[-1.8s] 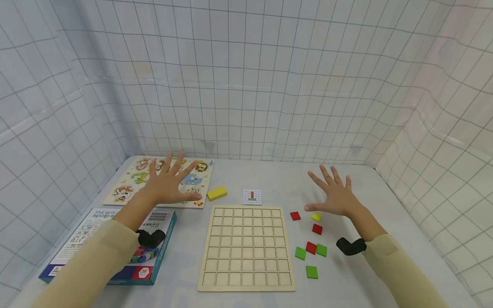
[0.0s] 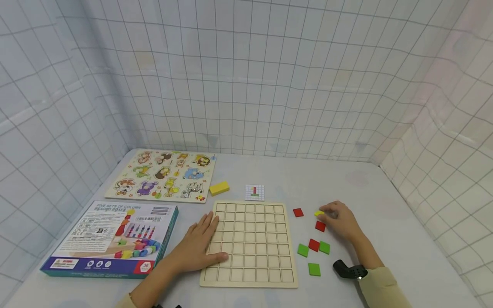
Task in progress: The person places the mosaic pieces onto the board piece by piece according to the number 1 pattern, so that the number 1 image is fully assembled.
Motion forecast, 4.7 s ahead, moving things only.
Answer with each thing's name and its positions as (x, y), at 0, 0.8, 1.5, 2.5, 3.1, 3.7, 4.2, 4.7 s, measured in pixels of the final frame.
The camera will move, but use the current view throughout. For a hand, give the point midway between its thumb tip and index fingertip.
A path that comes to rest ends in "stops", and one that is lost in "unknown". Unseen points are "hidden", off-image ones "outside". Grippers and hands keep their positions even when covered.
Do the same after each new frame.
yellow triangular mosaic tile: (318, 214) (318, 215) (312, 215) (295, 213) (283, 210) (274, 208) (264, 208) (252, 208)
right hand: (311, 213) (312, 212) (307, 210) (287, 208) (276, 204) (265, 203) (256, 203) (244, 203)

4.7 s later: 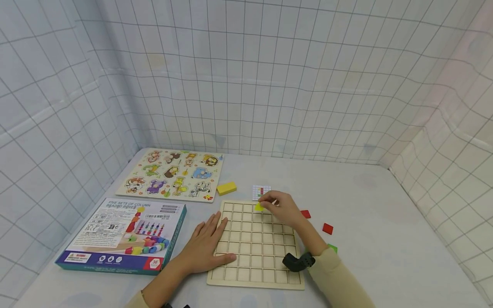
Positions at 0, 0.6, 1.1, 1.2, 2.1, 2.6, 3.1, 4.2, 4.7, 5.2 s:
yellow triangular mosaic tile: (259, 208) (250, 215) stops
right hand: (251, 203) (241, 209) (239, 213) (239, 214) (243, 213) (260, 210) (287, 206) (296, 213) stops

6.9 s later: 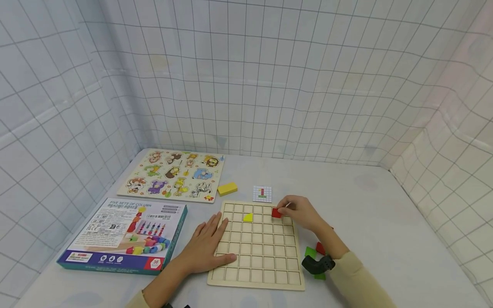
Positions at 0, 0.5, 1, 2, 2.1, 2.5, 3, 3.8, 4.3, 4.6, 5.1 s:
red square mosaic tile: (277, 213) (265, 214) (258, 217) stops
right hand: (270, 210) (258, 212) (251, 214) (250, 216) (250, 216) (257, 214) (276, 211) (307, 211) (317, 220) (317, 226) (317, 227)

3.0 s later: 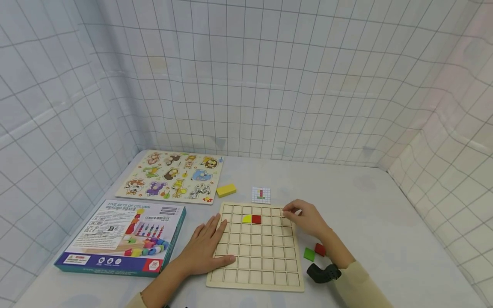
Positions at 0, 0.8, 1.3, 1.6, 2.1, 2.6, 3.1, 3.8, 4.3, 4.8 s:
red square mosaic tile: (327, 231) (327, 231) (327, 231) (325, 229) (327, 228) (326, 228) (324, 228) (314, 225) (303, 223) (292, 222)
right hand: (275, 213) (305, 212) (315, 221) (316, 227) (315, 229) (317, 224) (314, 222) (304, 220) (293, 218) (282, 217)

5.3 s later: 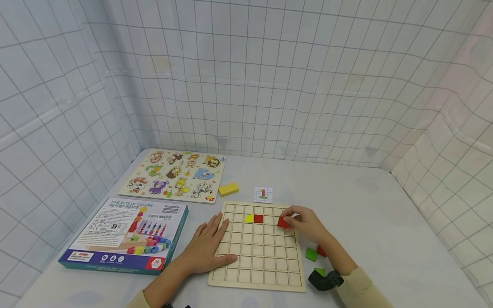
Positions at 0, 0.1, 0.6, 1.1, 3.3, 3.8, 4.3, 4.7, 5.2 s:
red square mosaic tile: (283, 222) (280, 223) (268, 225) (260, 226) stops
right hand: (274, 218) (270, 219) (260, 222) (252, 222) (263, 225) (278, 223) (294, 225) (302, 230) (310, 243)

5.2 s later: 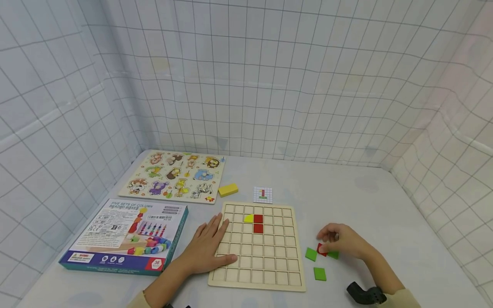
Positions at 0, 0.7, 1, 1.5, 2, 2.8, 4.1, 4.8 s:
red square mosaic tile: (322, 250) (321, 247) (320, 243) (313, 235) (299, 234) (278, 233) (257, 238) (258, 239)
right hand: (310, 243) (311, 248) (309, 245) (301, 237) (287, 238) (267, 237) (247, 239) (249, 237)

